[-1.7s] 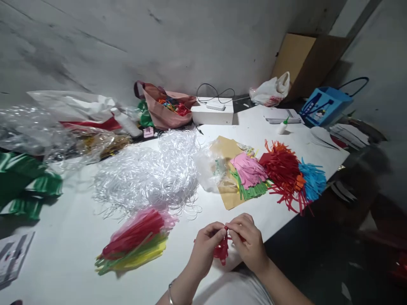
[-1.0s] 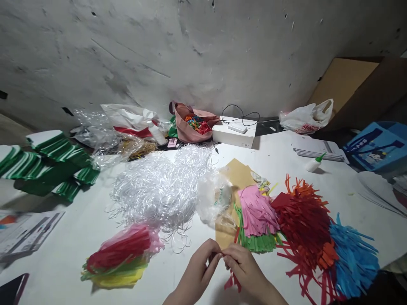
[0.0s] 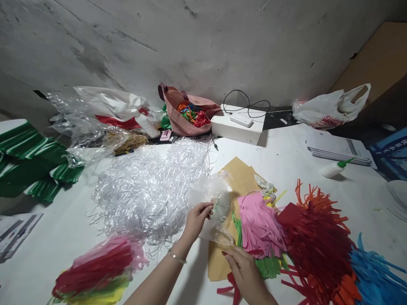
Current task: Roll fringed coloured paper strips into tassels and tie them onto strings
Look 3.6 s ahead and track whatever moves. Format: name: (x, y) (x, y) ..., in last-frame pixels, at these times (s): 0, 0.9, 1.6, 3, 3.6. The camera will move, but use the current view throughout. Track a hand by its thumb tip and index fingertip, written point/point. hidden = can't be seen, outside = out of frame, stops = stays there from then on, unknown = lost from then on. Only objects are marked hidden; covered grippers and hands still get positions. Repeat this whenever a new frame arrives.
red paper tassel: (233, 284) (201, 303) outside outside outside
left hand: (213, 207)/(215, 206) (190, 304)/(196, 302) outside outside outside
right hand: (229, 255)/(222, 256) outside outside outside outside

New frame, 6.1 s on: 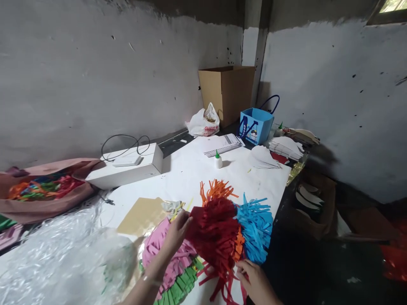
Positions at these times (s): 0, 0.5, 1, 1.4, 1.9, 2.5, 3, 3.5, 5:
stack of dark red fringed paper: (213, 229) (166, 273) (154, 268) stops
thick stack of orange fringed paper: (218, 191) (218, 191) (220, 214) (222, 218) (206, 225) (202, 233) (203, 235) (204, 234) (207, 233)
left hand: (193, 218)/(192, 222) (157, 246)/(156, 250) (199, 226)/(204, 223) (206, 217)/(205, 221) (190, 230)/(190, 236) (185, 242)/(187, 245) (186, 246)/(186, 251) (188, 247)/(189, 250) (191, 252)/(193, 239)
right hand: (241, 273)/(235, 271) (232, 246)/(228, 246) (207, 223)/(203, 219) (219, 221)/(215, 215) (202, 246)/(195, 244) (198, 254)/(194, 256) (202, 252)/(195, 256) (204, 252)/(195, 255) (197, 243)/(193, 236)

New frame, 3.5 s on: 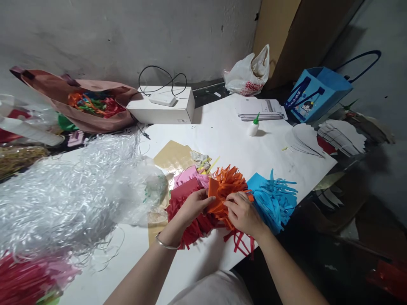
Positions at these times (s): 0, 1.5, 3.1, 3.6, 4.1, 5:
thick stack of orange fringed paper: (226, 191) (229, 190) hidden (198, 210) stops
thin bunch of orange fringed sheets: hidden hidden (259, 191) (263, 221) (217, 300) outside
left hand: (217, 198)/(215, 199) (216, 201)/(219, 192) unknown
right hand: (230, 207)/(222, 206) (225, 197)/(222, 190) (279, 185)/(276, 182) (280, 226)/(264, 217) (248, 295)/(224, 282) outside

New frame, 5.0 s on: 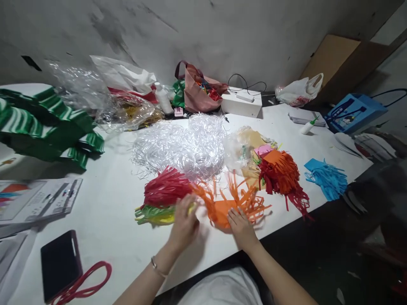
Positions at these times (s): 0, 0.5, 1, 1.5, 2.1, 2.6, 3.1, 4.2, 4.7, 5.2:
thin bunch of orange fringed sheets: (226, 210) (227, 213) (228, 211) (228, 214) (228, 213) (227, 211) (228, 213) (225, 217) (233, 214) (238, 223)
left hand: (196, 218)/(204, 204) (217, 224)/(223, 213) (221, 224)/(223, 216) (223, 226)/(227, 226) (224, 231)/(226, 228) (229, 228)/(227, 227) (219, 223)/(222, 225) (201, 223)/(205, 212) (226, 227)/(230, 224) (226, 228)/(231, 223)
right hand: (233, 222)/(226, 216) (230, 229)/(233, 214) (237, 226)/(232, 220) (243, 224)/(240, 221) (240, 228)/(235, 229) (241, 229)/(236, 227) (242, 228)/(237, 223) (238, 231)/(231, 227) (232, 229)/(236, 217) (263, 227)/(264, 218)

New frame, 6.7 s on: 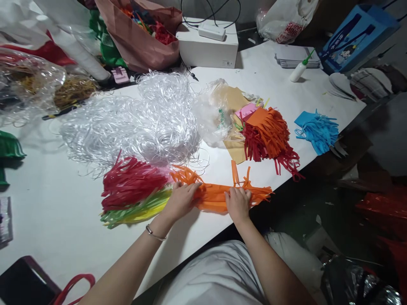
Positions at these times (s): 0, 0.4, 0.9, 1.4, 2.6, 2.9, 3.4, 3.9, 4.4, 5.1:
left hand: (198, 197)/(202, 186) (191, 189)/(193, 181) (205, 202)/(211, 196) (206, 198)/(212, 191) (211, 182)/(208, 185) (213, 183)/(212, 183) (214, 193)/(218, 192) (213, 190)/(214, 190) (212, 184)/(212, 186) (214, 188)/(216, 188)
right hand: (227, 191)/(228, 195) (227, 191)/(228, 195) (228, 191)/(229, 196) (226, 196)/(226, 190) (236, 188)/(234, 187) (226, 192)/(224, 193) (228, 193)/(226, 193) (231, 191)/(229, 193) (237, 187)/(235, 189) (220, 189)/(219, 190)

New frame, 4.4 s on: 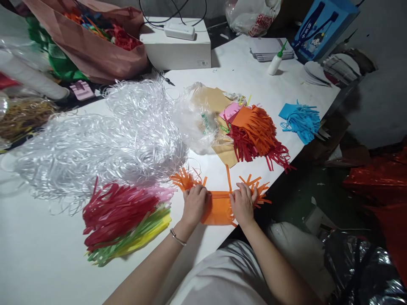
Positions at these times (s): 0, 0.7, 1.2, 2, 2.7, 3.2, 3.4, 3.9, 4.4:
thin bunch of orange fringed sheets: (219, 212) (219, 212) (219, 212) (219, 212) (224, 201) (228, 201) (237, 215) stops
single orange fringed strip: (219, 195) (215, 194) (218, 195) (218, 193) (245, 156) (323, 168) (327, 216) outside (234, 247)
left hand: (208, 193)/(207, 195) (210, 198)/(213, 197) (209, 198)/(211, 198) (211, 196)/(213, 197) (218, 212)/(222, 196) (219, 194)/(222, 184) (226, 217)/(231, 211) (230, 293)/(226, 278) (228, 222)/(227, 213)
right hand: (234, 192)/(232, 194) (217, 197)/(216, 199) (228, 194)/(227, 196) (223, 197)/(220, 198) (268, 161)/(266, 163) (339, 185)/(333, 182) (289, 217)/(271, 212) (242, 290)/(225, 300) (239, 226)/(225, 226)

